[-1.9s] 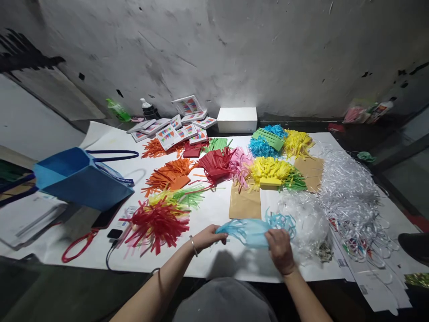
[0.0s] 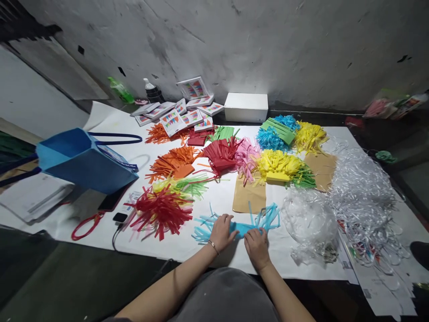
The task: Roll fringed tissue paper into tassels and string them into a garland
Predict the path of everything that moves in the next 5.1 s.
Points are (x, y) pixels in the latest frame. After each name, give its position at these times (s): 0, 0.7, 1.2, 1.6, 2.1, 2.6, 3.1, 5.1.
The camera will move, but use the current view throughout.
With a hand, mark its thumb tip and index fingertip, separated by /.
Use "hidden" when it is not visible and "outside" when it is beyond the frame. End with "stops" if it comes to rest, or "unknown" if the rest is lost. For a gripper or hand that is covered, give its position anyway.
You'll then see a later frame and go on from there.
left hand: (236, 231)/(234, 220) (231, 225)/(230, 229) (233, 232)/(236, 226) (231, 233)/(231, 234) (229, 226)/(229, 229) (231, 230)/(232, 231) (229, 229)/(228, 230) unknown
right hand: (246, 237)/(244, 238) (249, 226)/(251, 229) (243, 231)/(242, 233) (242, 233)/(241, 235) (243, 230)/(241, 229) (234, 232)/(233, 233) (246, 231)/(244, 233) unknown

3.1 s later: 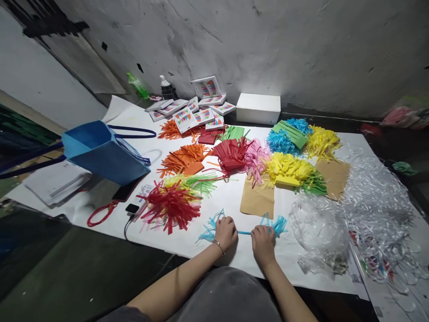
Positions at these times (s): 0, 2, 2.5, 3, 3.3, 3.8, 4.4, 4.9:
light blue fringed tissue sheet (tassel): (244, 233) hidden hidden hidden (297, 271) (303, 260) (231, 239) (221, 249)

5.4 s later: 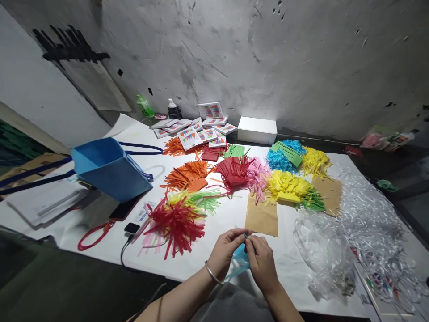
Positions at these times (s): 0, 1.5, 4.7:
light blue fringed tissue sheet (tassel): (241, 258) (192, 223) hidden
thick stack of blue fringed tissue: (280, 159) (280, 159) (290, 138)
left hand: (247, 236)/(248, 231) (174, 207)/(171, 207) (247, 188)/(245, 190)
right hand: (249, 242)/(243, 247) (238, 247)/(235, 238) (304, 129)/(301, 133)

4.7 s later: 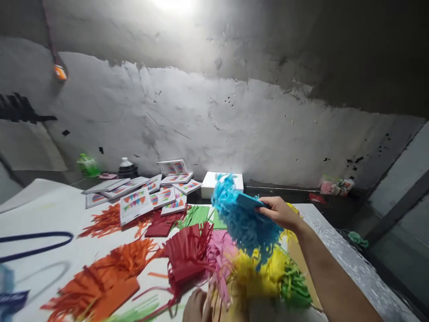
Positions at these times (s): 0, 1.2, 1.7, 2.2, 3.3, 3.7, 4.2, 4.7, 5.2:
thick stack of blue fringed tissue: (246, 217) outside outside outside outside outside (141, 253) (159, 262) (159, 262)
left hand: (205, 293)/(203, 294) outside outside outside outside outside (93, 281)/(104, 267) outside outside
right hand: (256, 211)/(255, 214) outside outside outside outside outside unknown

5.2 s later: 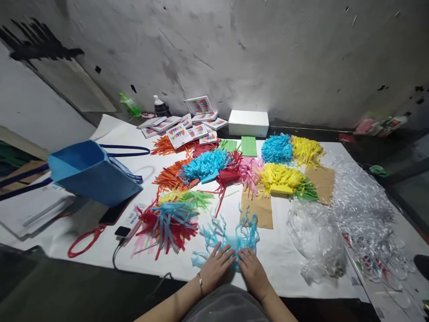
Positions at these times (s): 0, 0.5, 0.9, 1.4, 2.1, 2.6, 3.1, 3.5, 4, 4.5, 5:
crinkled blue fringed tissue sheet (tassel): (229, 245) (234, 247) (233, 244) (233, 247) (235, 248) (238, 251) (238, 251) (231, 257) stops
left hand: (227, 265)/(237, 260) (227, 245)/(229, 245) (226, 238)/(227, 238) (229, 252)/(230, 254) (227, 255)/(230, 258) (228, 258)/(231, 259) (226, 260)/(231, 262) (226, 264)/(230, 265) (224, 251)/(222, 254) (227, 259)/(228, 257) (223, 260)/(223, 261)
right hand: (242, 263)/(236, 262) (241, 243)/(241, 243) (238, 253)/(235, 249) (238, 253)/(235, 251) (248, 240)/(246, 236) (250, 254)/(249, 243) (292, 238)/(291, 229) (237, 264)/(231, 262) (239, 250)/(239, 251) (233, 258)/(232, 258) (238, 258)/(237, 258)

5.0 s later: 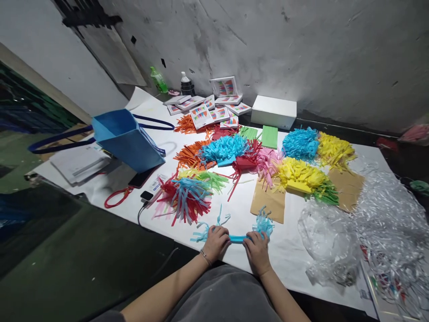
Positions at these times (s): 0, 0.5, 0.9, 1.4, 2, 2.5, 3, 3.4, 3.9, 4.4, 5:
crinkled blue fringed tissue sheet (tassel): (237, 239) (237, 238) (237, 245) (237, 239) (239, 240) (238, 239) (240, 238) (244, 241) (254, 247) (285, 241) (311, 278)
left hand: (231, 240)/(230, 241) (233, 241)/(233, 241) (234, 245)/(234, 245) (234, 239)/(234, 241) (234, 238)/(234, 238) (236, 239)/(237, 240) (239, 236)/(237, 242) (248, 240)/(243, 245) (264, 240)/(258, 238) (292, 241)/(289, 242) (320, 239)/(320, 242)
right hand: (244, 241)/(243, 241) (242, 244)/(240, 242) (241, 248)/(240, 247) (240, 242)/(237, 243) (247, 239)/(245, 241) (241, 242)/(240, 241) (243, 239)/(240, 239) (250, 242)/(243, 236) (265, 240)/(260, 234) (289, 244)/(288, 231) (323, 271)/(312, 272)

